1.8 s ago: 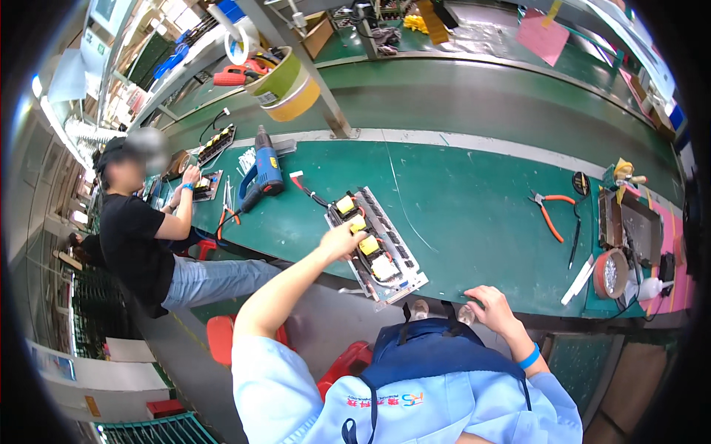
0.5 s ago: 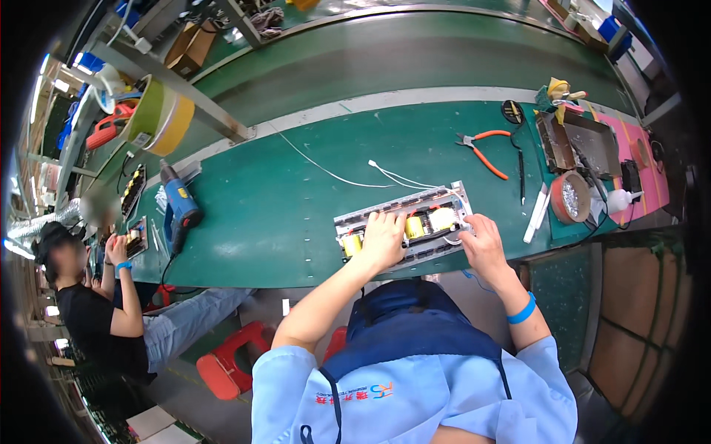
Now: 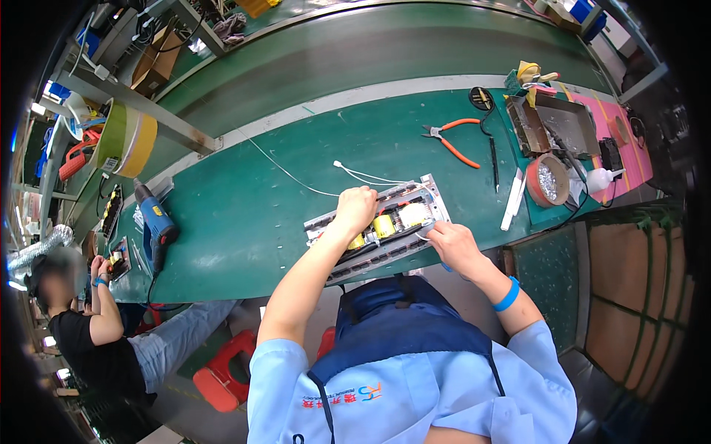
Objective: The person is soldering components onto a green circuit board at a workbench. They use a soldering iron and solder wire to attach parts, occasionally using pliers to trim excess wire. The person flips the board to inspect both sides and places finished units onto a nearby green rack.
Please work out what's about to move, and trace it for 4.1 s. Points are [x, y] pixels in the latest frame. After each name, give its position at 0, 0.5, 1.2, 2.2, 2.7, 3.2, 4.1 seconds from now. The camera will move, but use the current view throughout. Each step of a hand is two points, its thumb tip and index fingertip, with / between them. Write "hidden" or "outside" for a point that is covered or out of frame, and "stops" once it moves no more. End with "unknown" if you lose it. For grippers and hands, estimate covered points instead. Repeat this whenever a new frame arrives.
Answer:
left hand: [376, 205]/[371, 201] [352, 203]/[349, 193] [306, 225]/[305, 216] [339, 274]/[332, 226] [317, 278]/[314, 227] [309, 283]/[312, 231] [313, 282]/[308, 240]
right hand: [433, 243]/[435, 241] [447, 187]/[445, 185] [421, 167]/[409, 155] [421, 217]/[419, 213] [436, 232]/[436, 230] [442, 249]/[437, 238] [430, 233]/[416, 203]

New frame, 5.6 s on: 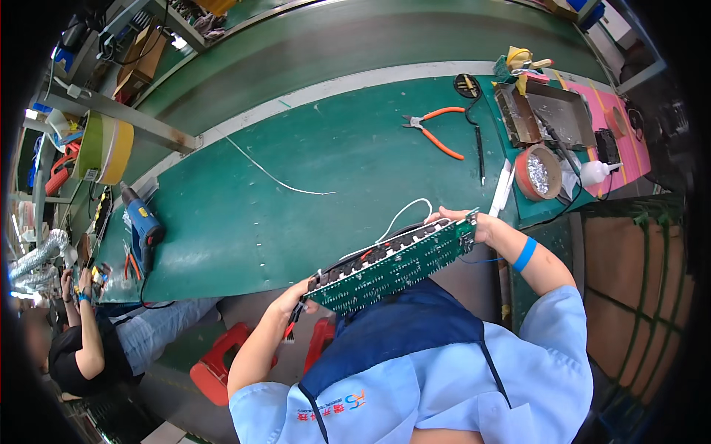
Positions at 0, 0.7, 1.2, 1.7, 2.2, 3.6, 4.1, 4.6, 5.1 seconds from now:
green circuit board with yellow transformers and attached cables: [391, 266] [385, 263] [388, 261] [390, 260] [399, 257] [409, 203] stops
soldering iron with dark handle: [561, 148] [561, 148] [561, 148] [561, 148] [561, 148] [561, 148] [556, 145] [563, 151] [524, 217]
long thin silver solder wire: [273, 179] [273, 179] [273, 179] [273, 179] [273, 179] [264, 166] [272, 159] [344, 146] [320, 168]
left hand: [318, 280]/[328, 284] [305, 265]/[310, 284] [309, 264]/[320, 278] [305, 260]/[317, 277] [303, 261]/[313, 279] [284, 211]/[286, 201] [311, 193]/[309, 181] [394, 210]/[391, 209] [434, 223]/[436, 220]
right hand: [436, 206]/[425, 228] [451, 206]/[421, 221] [450, 208]/[417, 222] [455, 205]/[420, 219] [469, 194]/[423, 213] [566, 167]/[554, 160] [575, 157]/[560, 148] [586, 167]/[568, 151] [516, 221]/[517, 215]

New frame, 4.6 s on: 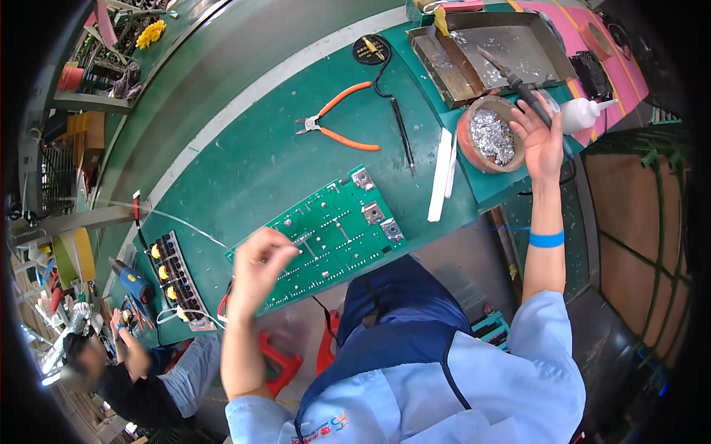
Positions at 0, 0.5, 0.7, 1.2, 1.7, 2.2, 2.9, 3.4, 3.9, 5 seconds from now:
soldering iron with dark handle: [526, 94] [457, 223] [444, 225] [437, 218] [438, 208] [438, 211] [439, 209] [444, 212] [436, 217] [419, 270]
long thin silver solder wire: [193, 229] [194, 247] [193, 247] [197, 241] [195, 240] stops
left hand: [292, 248]/[289, 248] [354, 242]/[353, 239] [354, 238]/[355, 235] [361, 233]/[356, 231] [356, 237]/[353, 233] [356, 233]/[356, 229] [345, 241]/[345, 237] [336, 243]/[336, 239] stops
right hand: [563, 112]/[534, 92] [452, 226]/[452, 218] [437, 229]/[435, 221] [437, 229]/[432, 219] [441, 219]/[436, 209] [440, 222]/[435, 210] [439, 220]/[435, 209] [448, 220]/[446, 209] [437, 232]/[433, 219] [407, 285]/[412, 264]

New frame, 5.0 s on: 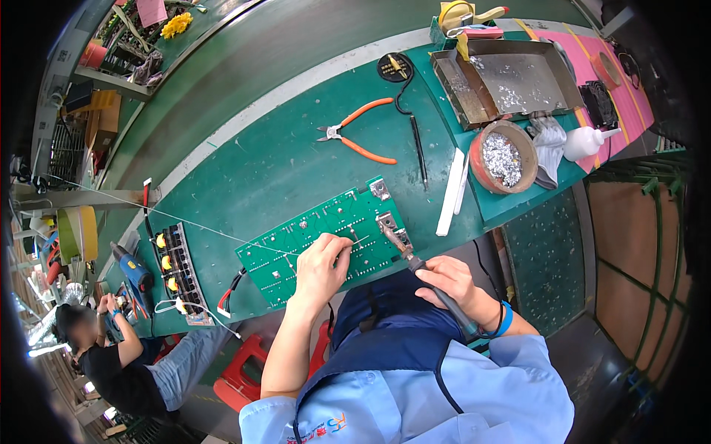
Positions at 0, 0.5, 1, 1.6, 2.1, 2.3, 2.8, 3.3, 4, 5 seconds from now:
soldering iron with dark handle: [428, 277] [437, 270] [429, 273] [425, 276] [427, 274] [436, 272] [430, 276] [433, 271] [428, 271] [535, 107]
long thin silver solder wire: [207, 228] [206, 229] [206, 230] [207, 229] [207, 230] [207, 231] [205, 231] [205, 230] [203, 229] [240, 180]
right hand: [413, 293]/[420, 273] [422, 291]/[429, 266] [415, 293]/[422, 269] [411, 295]/[417, 271] [414, 294]/[421, 267] [421, 295]/[429, 267] [417, 295]/[423, 270] [418, 291]/[426, 265] [412, 291]/[420, 265] [565, 122]/[546, 112]

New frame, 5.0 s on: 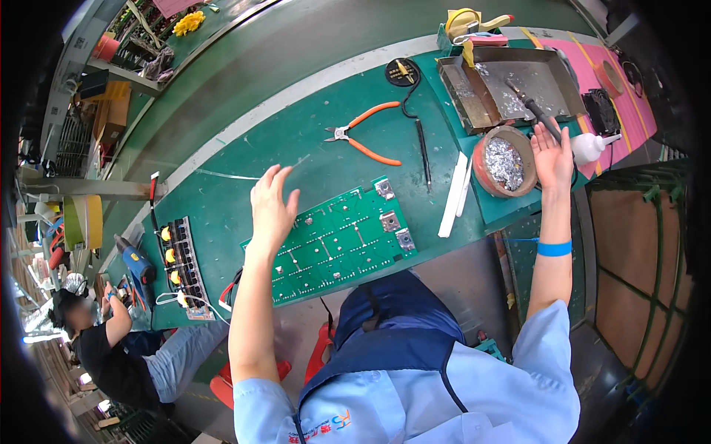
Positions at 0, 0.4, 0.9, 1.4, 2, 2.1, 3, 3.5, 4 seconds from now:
green circuit board with yellow transformers and attached cables: [329, 243] [329, 243] [317, 245] [315, 249] [305, 249] [303, 251] [288, 288] [274, 292] [279, 261]
left hand: [293, 194]/[288, 172] [246, 266]/[234, 255] [265, 265]/[266, 255] [265, 258]/[266, 247] [272, 265]/[276, 247] [272, 267]/[276, 248] [259, 297]/[263, 267] [252, 296]/[253, 269] [249, 282]/[267, 270]
right hand: [566, 129]/[548, 118] [496, 167]/[480, 162] [406, 211]/[404, 200] [381, 221]/[369, 204] [396, 294]/[386, 295] [392, 289]/[380, 283] [294, 290]/[281, 257] [309, 250]/[295, 236] [348, 363]/[333, 351]

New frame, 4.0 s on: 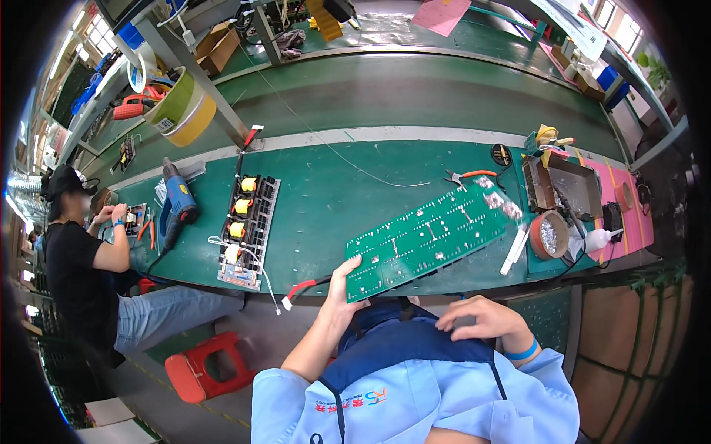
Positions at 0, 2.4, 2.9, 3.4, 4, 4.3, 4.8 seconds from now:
green circuit board with yellow transformers and attached cables: [429, 239] hidden hidden hidden hidden hidden [456, 247]
left hand: [357, 257]/[375, 253] [380, 260]/[383, 252] [444, 266]/[454, 247] [455, 270]/[464, 246] [309, 246]/[308, 241] [348, 269]/[347, 266] [367, 276]/[369, 265]

